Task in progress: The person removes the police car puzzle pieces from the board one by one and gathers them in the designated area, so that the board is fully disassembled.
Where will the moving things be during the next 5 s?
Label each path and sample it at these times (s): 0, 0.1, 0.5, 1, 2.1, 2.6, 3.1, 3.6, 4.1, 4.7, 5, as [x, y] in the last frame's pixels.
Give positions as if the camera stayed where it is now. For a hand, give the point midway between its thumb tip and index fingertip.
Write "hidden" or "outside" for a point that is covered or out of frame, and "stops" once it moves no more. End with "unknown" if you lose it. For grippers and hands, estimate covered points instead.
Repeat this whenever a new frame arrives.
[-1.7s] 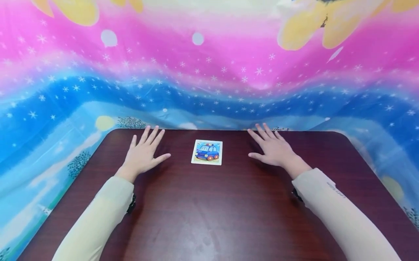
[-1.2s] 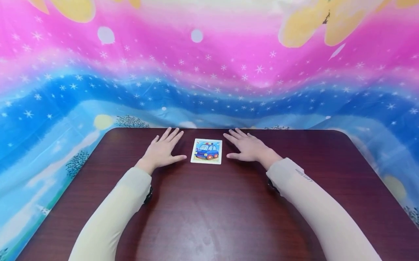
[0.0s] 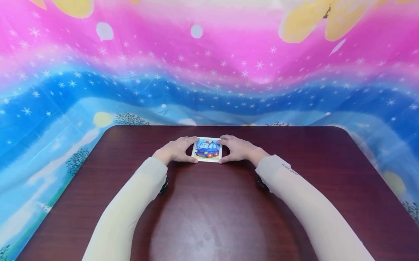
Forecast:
police car puzzle board: [207, 150] [207, 151] [208, 155] [212, 161] [221, 172] [225, 182] [228, 193] [230, 200] stops
light blue corner piece with yellow patch: [200, 143] [199, 143] [201, 148] [204, 153] [212, 164] [215, 172] [217, 182] [219, 189] stops
puzzle piece with siren lights: [208, 142] [207, 143] [209, 147] [212, 152] [221, 163] [225, 172] [227, 182] [229, 188] stops
light blue sky corner piece: [215, 144] [215, 144] [217, 148] [221, 154] [230, 164] [235, 173] [237, 183] [240, 189] stops
dark blue puzzle piece with car eye: [198, 149] [198, 150] [199, 155] [203, 161] [211, 172] [215, 181] [217, 192] [219, 199] stops
left hand: [200, 149] [200, 150] [200, 153] [203, 161] [210, 173] [213, 183] [214, 194] [216, 201] stops
right hand: [219, 152] [219, 153] [221, 158] [225, 164] [235, 176] [240, 187] [243, 197] [246, 202] [232, 189] [222, 192] [222, 192]

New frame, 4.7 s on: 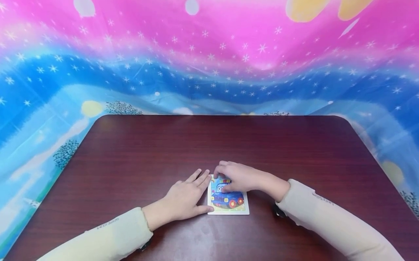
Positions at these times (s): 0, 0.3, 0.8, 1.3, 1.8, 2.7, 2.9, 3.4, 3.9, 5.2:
light blue corner piece with yellow patch: [217, 182] [216, 182] [216, 182] [217, 181] [216, 181] [230, 172] [235, 169] [252, 168] [264, 170] hidden
right hand: [220, 187] [220, 186] [220, 185] [221, 180] [219, 179] [232, 169] [238, 166] [256, 165] [267, 166] [240, 172]

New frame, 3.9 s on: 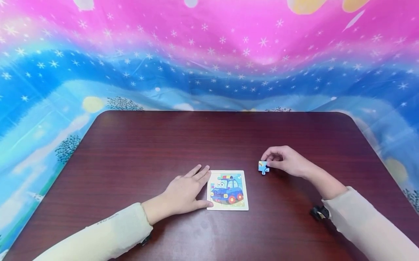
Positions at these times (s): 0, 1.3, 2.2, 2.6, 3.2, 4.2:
right hand: [267, 163] [240, 169] [224, 184] [225, 183] [223, 183] [225, 176]

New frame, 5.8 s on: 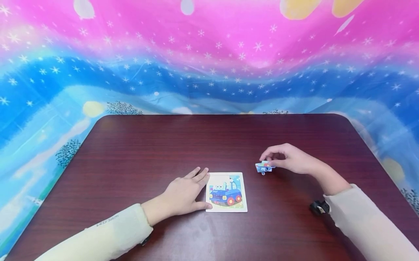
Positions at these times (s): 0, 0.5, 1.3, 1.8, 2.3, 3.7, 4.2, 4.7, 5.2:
puzzle piece with siren lights: [265, 166] [276, 163] stops
right hand: [267, 163] [277, 160] [279, 162] [274, 159] [251, 165] [236, 187] [236, 187] [235, 179] [234, 178]

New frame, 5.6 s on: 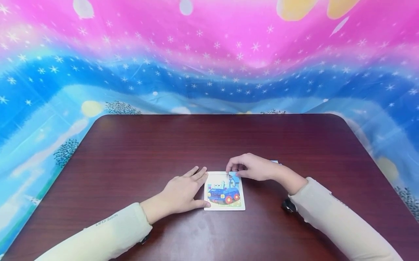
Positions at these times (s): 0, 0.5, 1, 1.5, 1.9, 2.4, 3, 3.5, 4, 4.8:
light blue sky corner piece: [234, 178] [240, 175] [254, 170] [268, 166] [279, 162] [291, 157] [293, 160] [288, 164] stops
right hand: [232, 176] [240, 172] [254, 167] [269, 163] [279, 158] [292, 153] [293, 156] [292, 158] [284, 155] [243, 167]

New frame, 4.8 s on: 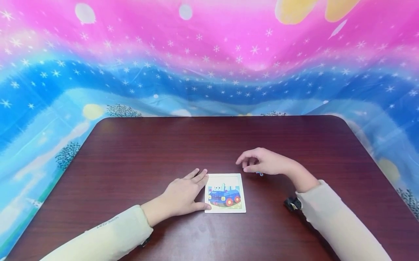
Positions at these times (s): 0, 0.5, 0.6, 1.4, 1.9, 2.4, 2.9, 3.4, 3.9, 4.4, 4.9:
dark blue puzzle piece with car eye: [213, 192] [213, 192] [213, 192] [213, 192] [213, 191] [213, 192] [214, 192] [222, 188] [237, 180] [253, 175] [263, 176]
right hand: [243, 169] [224, 183] [222, 185] [222, 191] [221, 191] [218, 191] [218, 190] [226, 186] [241, 177] [258, 174] [269, 175]

